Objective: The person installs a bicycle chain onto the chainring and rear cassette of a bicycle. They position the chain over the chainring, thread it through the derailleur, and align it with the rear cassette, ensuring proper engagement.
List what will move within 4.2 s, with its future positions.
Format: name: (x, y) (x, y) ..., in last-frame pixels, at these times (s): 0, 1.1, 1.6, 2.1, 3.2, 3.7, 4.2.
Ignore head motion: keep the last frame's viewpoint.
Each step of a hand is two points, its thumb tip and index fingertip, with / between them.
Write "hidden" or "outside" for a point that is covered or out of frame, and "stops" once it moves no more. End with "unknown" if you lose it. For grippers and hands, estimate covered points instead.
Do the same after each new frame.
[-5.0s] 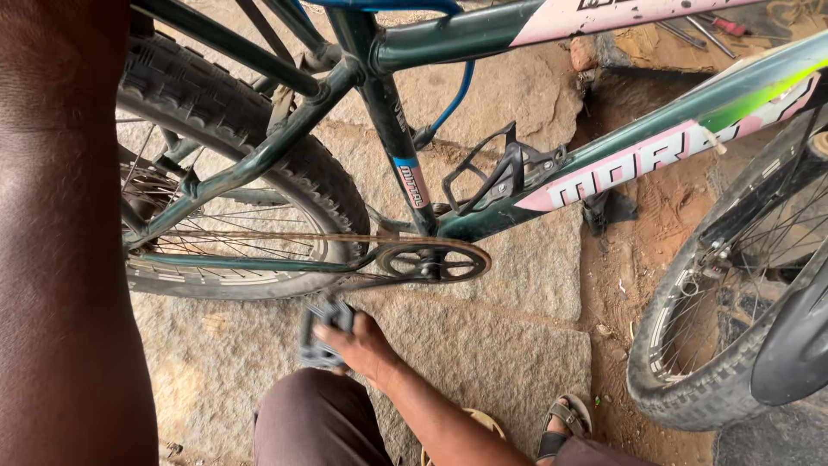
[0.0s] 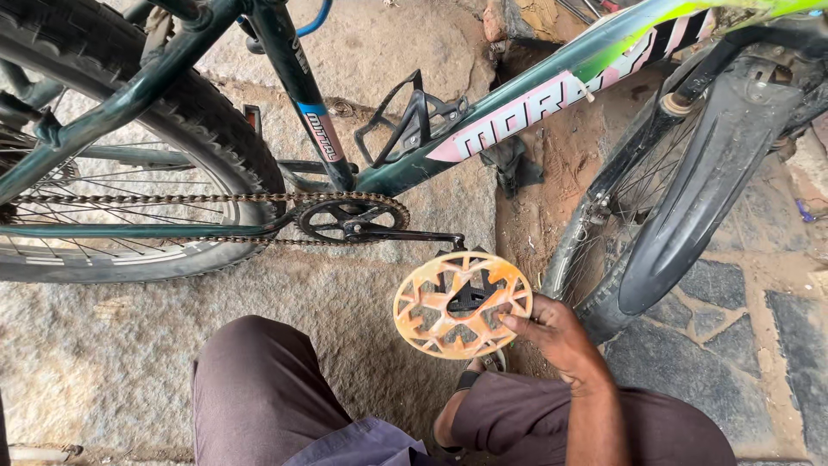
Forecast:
orange plastic chainring guard: (462, 304) (426, 324) (485, 313) (483, 311) (462, 306) (464, 305) (470, 282)
right hand: (505, 324)/(498, 311) (474, 338)/(465, 328) (499, 296)/(500, 280) (473, 280)/(477, 255) (484, 294)/(479, 266) (492, 304)/(488, 275) (502, 269)/(491, 252)

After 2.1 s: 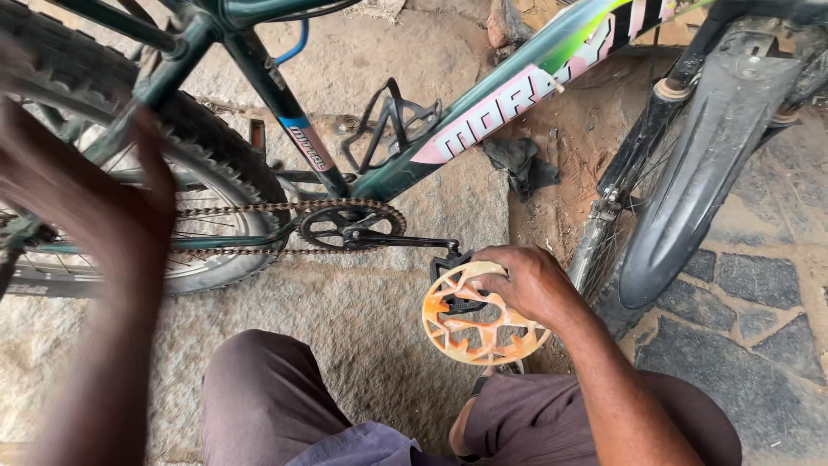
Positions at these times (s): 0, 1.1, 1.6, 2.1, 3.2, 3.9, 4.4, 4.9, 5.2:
orange plastic chainring guard: (485, 315) (467, 310) (469, 309) (474, 286) (466, 298) (468, 307) stops
right hand: (473, 283)/(477, 258) (486, 297)/(482, 269) (497, 307)/(493, 278) (506, 272)/(495, 255) (475, 300)/(480, 269) (473, 299)/(480, 275) (472, 299)/(484, 266) (471, 298)/(486, 269) (473, 305)/(482, 282)

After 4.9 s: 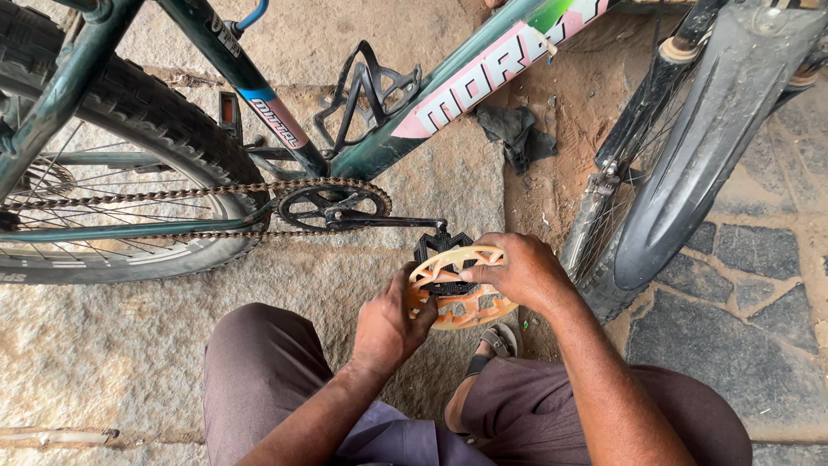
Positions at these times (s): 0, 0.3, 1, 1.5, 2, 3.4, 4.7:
orange plastic chainring guard: (463, 287) (463, 286) (460, 291) (456, 287) (459, 290) (462, 268) (459, 287)
left hand: (434, 302)/(410, 259) (430, 300)/(412, 262) (416, 302)/(420, 251) (421, 300)/(432, 262) (412, 303)/(424, 260) (411, 310)/(411, 259) (434, 312)/(416, 309)
right hand: (462, 277)/(478, 246) (464, 284)/(474, 260) (478, 294)/(482, 269) (482, 284)/(489, 262) (486, 281)/(495, 262) (468, 265)/(513, 248) (484, 283)/(527, 270)

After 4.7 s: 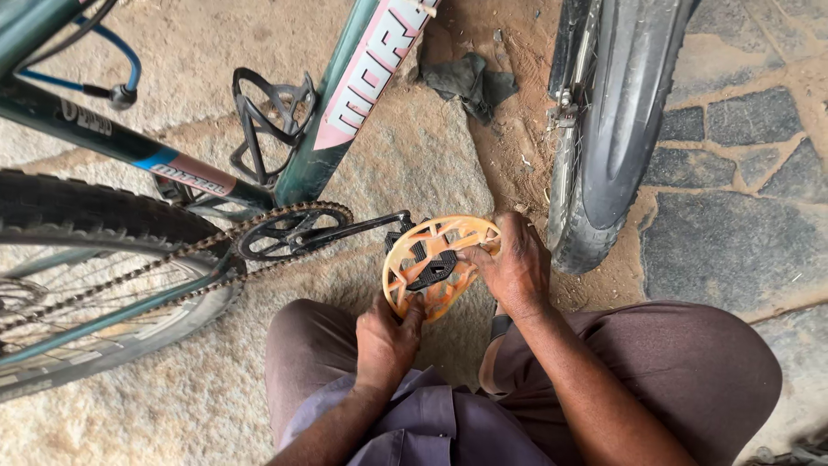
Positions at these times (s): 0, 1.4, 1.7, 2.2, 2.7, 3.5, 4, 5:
orange plastic chainring guard: (437, 265) (454, 254) (459, 253) (441, 269) (450, 274) (471, 269) (461, 261) (453, 279)
black pedal with crank arm: (422, 256) (423, 251) (427, 249) (427, 245) stops
left hand: (420, 298)/(404, 299) (413, 296)/(386, 254) (416, 294)/(390, 250) (430, 288)/(401, 245) (450, 303)/(437, 277) (455, 318)/(439, 299) (457, 311)/(437, 296) (409, 292)/(396, 282)
right hand: (461, 254)/(498, 228) (463, 257)/(498, 205) (477, 257)/(503, 183) (459, 256)/(443, 245) (480, 255)/(464, 247) (500, 252)/(476, 241) (480, 249)/(468, 235) (474, 277)/(484, 259)

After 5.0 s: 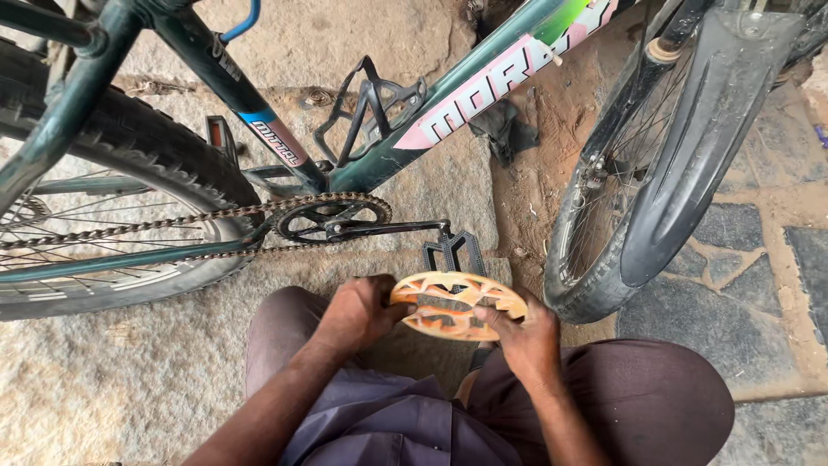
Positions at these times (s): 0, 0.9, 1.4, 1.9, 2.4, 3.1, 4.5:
orange plastic chainring guard: (457, 306) (467, 288) (460, 291) (458, 285) (458, 278) (453, 250) (443, 229)
left hand: (412, 308)/(399, 295) (430, 303)/(404, 293) (437, 312)/(451, 251) (433, 313)/(441, 264) (437, 309)/(435, 269) (446, 258)/(421, 240) (419, 252)/(402, 215)
right hand: (478, 309)/(489, 294) (486, 289)/(515, 256) (478, 291)/(515, 265) (500, 265)/(532, 245) (480, 228)/(504, 194) (474, 234)/(485, 210) (462, 215)/(459, 202)

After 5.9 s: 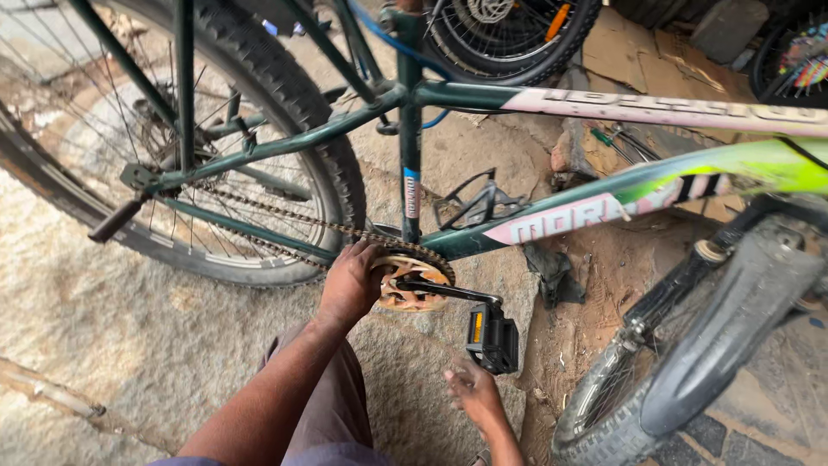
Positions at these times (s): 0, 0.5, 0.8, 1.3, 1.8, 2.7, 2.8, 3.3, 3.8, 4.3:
orange plastic chainring guard: (406, 281) (414, 283) (413, 286) (416, 289) (424, 286) (424, 285) (425, 286) (429, 282) (436, 287) (424, 292)
left hand: (396, 259)/(395, 240) (400, 265)/(378, 245) (361, 270)/(336, 264) (371, 285)/(360, 270) (374, 283)/(371, 259) (376, 278)/(370, 259) (378, 278)/(371, 259) (383, 276)/(378, 254) (405, 284)/(392, 261) (382, 288)/(372, 270)
right hand: (432, 357)/(448, 340) (442, 288)/(450, 282) (456, 301)/(461, 302) (465, 311)/(469, 307) (464, 314)/(470, 307) (467, 315)/(470, 312) (467, 315)/(470, 312) (469, 306)/(475, 303) (473, 309)/(475, 304) (472, 308)/(482, 300)

